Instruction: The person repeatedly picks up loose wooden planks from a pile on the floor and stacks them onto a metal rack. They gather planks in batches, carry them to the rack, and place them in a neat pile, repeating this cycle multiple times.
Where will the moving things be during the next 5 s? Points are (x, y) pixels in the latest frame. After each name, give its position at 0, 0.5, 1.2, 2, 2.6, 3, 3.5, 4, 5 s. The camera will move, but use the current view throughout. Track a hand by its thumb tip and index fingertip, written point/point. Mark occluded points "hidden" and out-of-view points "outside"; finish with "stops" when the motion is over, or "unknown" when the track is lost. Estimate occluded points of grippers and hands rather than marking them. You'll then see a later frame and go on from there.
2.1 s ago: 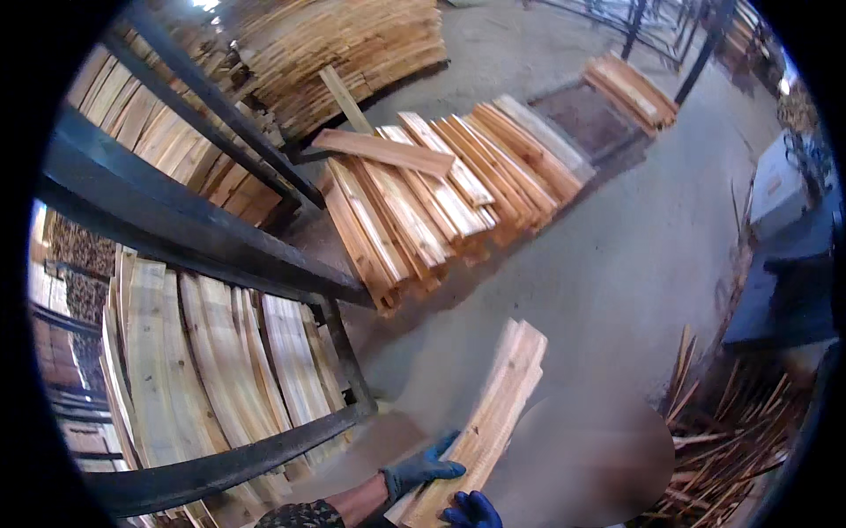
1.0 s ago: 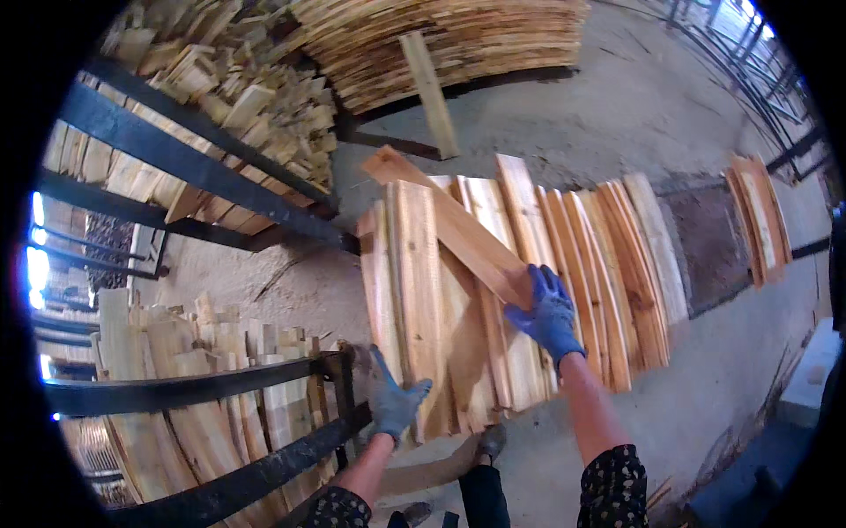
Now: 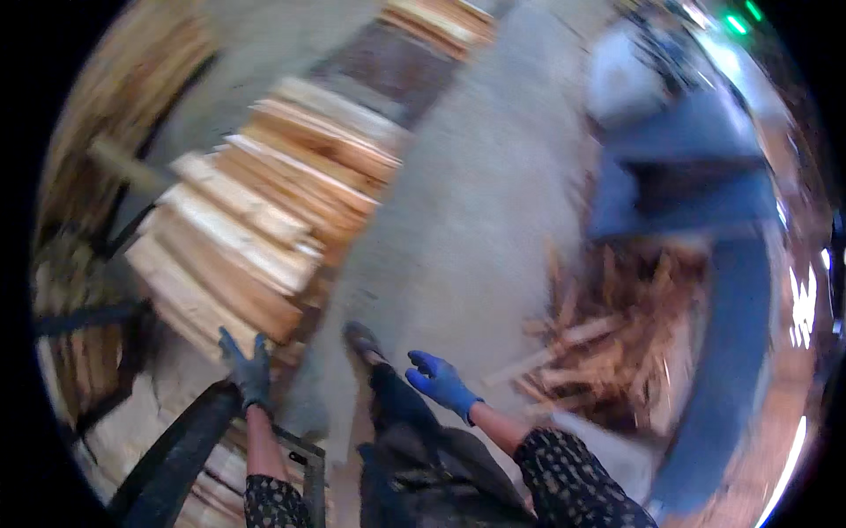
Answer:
wide dusty bark-edged board: hidden hidden (514, 514) (494, 509) stops
wide golden plank: hidden hidden (547, 483) (547, 483) (547, 483) (548, 478) (549, 480) (543, 466) (491, 453)
wide knotty plank: hidden hidden (540, 472) (540, 472) (540, 472) (540, 472) (540, 472) (550, 451) (542, 437)
left hand: (260, 339)/(222, 328) (392, 445)/(384, 431) (495, 513)/(489, 504) (481, 496)/(474, 493) (489, 501)/(485, 497) (490, 488)/(485, 485) (529, 492)/(520, 486) (512, 486)/(507, 475) (454, 484)/(456, 473)
right hand: (409, 373)/(413, 355) (491, 511)/(491, 502) outside (497, 512)/(492, 512) (519, 518)/(517, 517) (528, 508)/(522, 503) (502, 500)/(494, 496) (531, 468)/(545, 466) (531, 458)/(548, 451)

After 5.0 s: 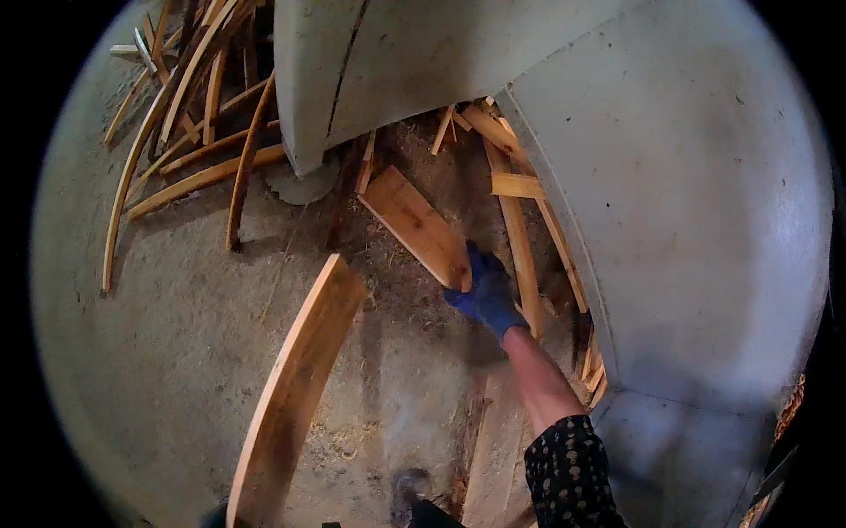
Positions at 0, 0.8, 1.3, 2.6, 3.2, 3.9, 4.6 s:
wide dusty bark-edged board: (500, 449) (500, 449) (500, 449) (481, 429) (487, 390) (495, 392) (495, 392)
wide golden plank: (288, 396) (261, 450) (243, 412) (246, 432) (265, 450) hidden hidden
wide knotty plank: (419, 231) (209, 482) (198, 505) outside outside outside hidden
narrow wooden slat: (517, 238) (517, 238) (507, 246) (569, 285) (569, 285) hidden hidden
left hand: outside/(241, 509) outside outside outside outside outside unknown
right hand: (451, 291)/(472, 242) outside/(238, 501) (505, 343)/(516, 336) (462, 500)/(452, 494) (416, 447)/(389, 441) outside unknown

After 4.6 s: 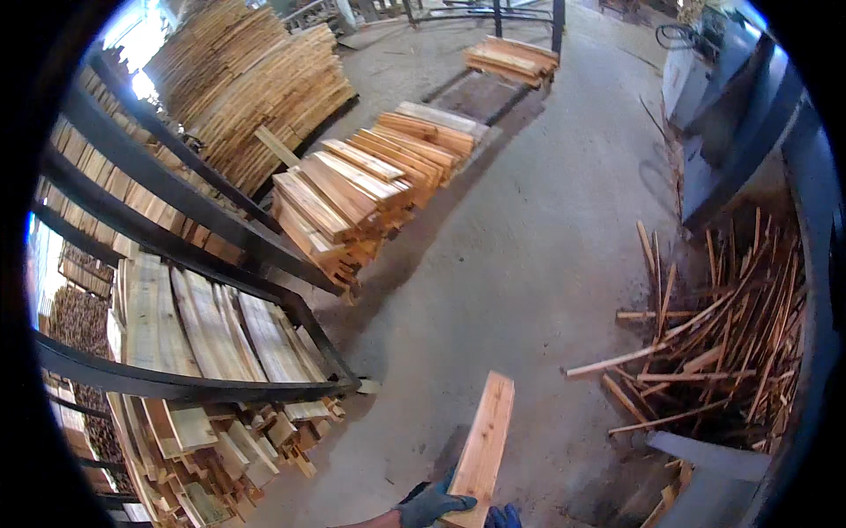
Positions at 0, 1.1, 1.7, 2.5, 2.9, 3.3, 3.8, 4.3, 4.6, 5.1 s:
left hand: (466, 493)/(472, 486) outside outside outside outside outside outside outside outside outside
right hand: (493, 523)/(503, 508) outside outside outside outside outside outside outside outside outside

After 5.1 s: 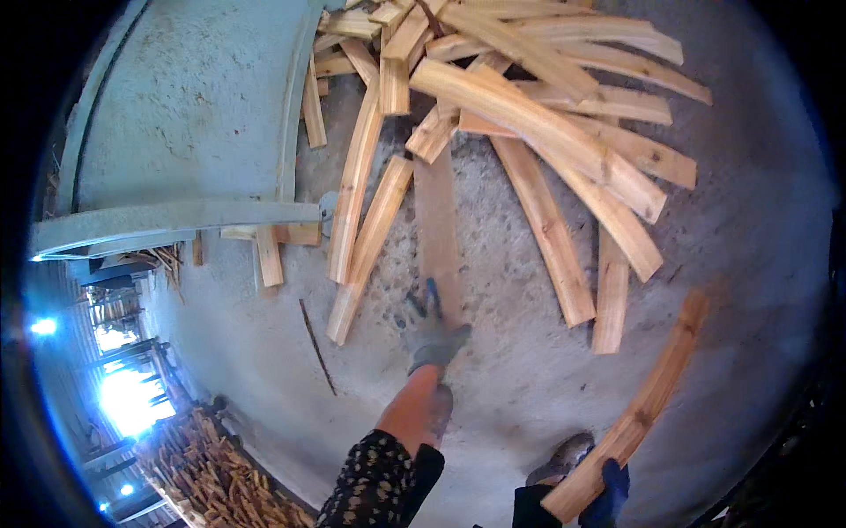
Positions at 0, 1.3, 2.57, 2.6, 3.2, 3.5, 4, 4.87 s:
long plank with dark knot: (642, 413) outside (547, 500) (528, 507) (518, 412) (579, 165) (547, 146) (547, 146)
dusty grey-brown plank: (438, 238) (317, 478) (340, 171) (332, 181) (340, 185) (341, 175) (339, 174) (371, 201)
left hand: (466, 329)/(427, 286) (315, 515)/(331, 498) (310, 265)/(309, 225) (310, 287)/(311, 248) (375, 329)/(335, 302) (382, 280)/(332, 260) (350, 280)/(316, 246) (374, 269)/(387, 263)
right hand: (623, 463)/(610, 452) outside outside/(527, 525) outside (503, 509)/(513, 493) (620, 290)/(631, 264) (380, 355)/(389, 344) (436, 308)/(454, 293)

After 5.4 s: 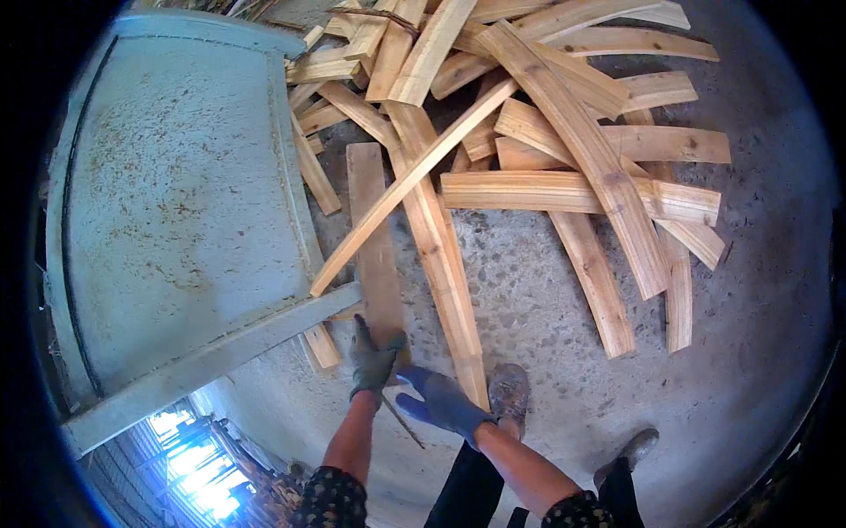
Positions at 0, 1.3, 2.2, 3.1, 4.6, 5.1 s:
long plank with dark knot: (591, 158) (591, 158) (591, 158) (591, 158) (582, 186) (604, 188)
pale wooden plank: (675, 257) (675, 257) (675, 257) (675, 257) (606, 198) (621, 190)
dusty grey-brown plank: (375, 251) (393, 251) stops
slim light plank: (456, 277) (540, 310) (534, 280) (534, 280) hidden hidden
bundle of light planks: hidden hidden (561, 261) (584, 269) (578, 289) (595, 300)
left hand: (394, 334)/(356, 320) (553, 323)/(531, 304) (476, 294)/(428, 273) (576, 384)/(557, 348) (591, 331)/(597, 323) (610, 362)/(604, 354)
right hand: (403, 393)/(407, 363) (673, 227)/(691, 189) (658, 295)/(673, 262) (725, 262)/(725, 241) (675, 282)/(664, 280) (703, 309)/(686, 300)

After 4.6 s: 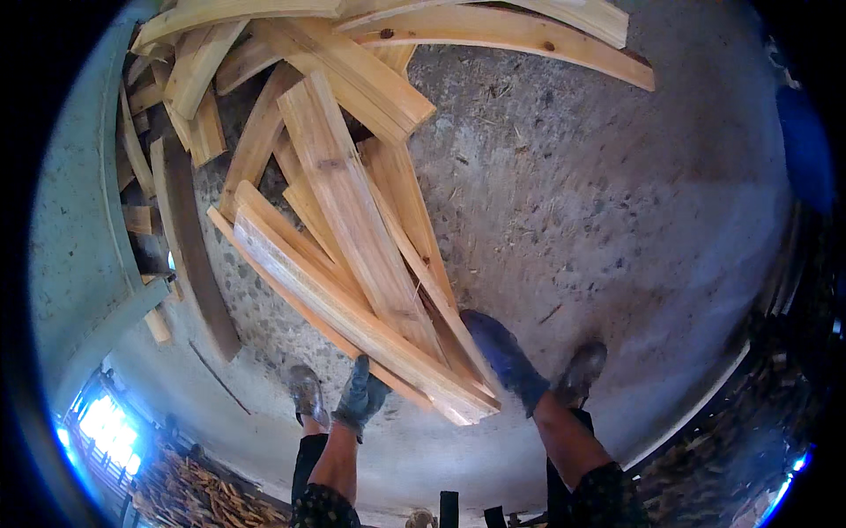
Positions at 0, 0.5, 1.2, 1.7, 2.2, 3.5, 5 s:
long plank with dark knot: (354, 218) (349, 247) hidden hidden hidden hidden hidden
bundle of light planks: (370, 297) (374, 321) (474, 520) (457, 485) hidden (752, 491) (755, 490)
left hand: (360, 355)/(379, 339) (367, 394)/(377, 376) outside (421, 520)/(437, 493) unknown
right hand: (468, 327)/(463, 315) (470, 385)/(463, 360) outside outside/(488, 480) unknown

